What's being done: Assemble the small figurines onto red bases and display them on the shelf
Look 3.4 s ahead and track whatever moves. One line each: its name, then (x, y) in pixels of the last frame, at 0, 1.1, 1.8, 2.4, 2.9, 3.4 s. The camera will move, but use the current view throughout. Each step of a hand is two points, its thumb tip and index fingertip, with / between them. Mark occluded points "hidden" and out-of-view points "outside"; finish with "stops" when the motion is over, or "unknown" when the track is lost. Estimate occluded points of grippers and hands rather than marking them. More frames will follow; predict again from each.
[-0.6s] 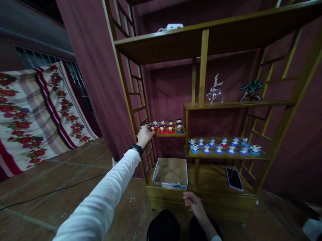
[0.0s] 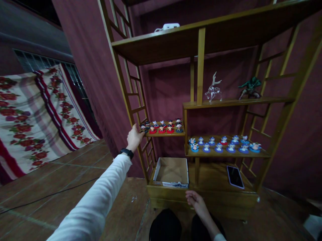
left hand: (144, 133)/(137, 125) (175, 166)/(177, 164) (174, 131)/(167, 126) (174, 131)/(167, 126) (170, 130)/(162, 126) (166, 131)/(159, 127)
right hand: (188, 197)/(187, 195) (212, 195)/(210, 193) (219, 205)/(214, 201) stops

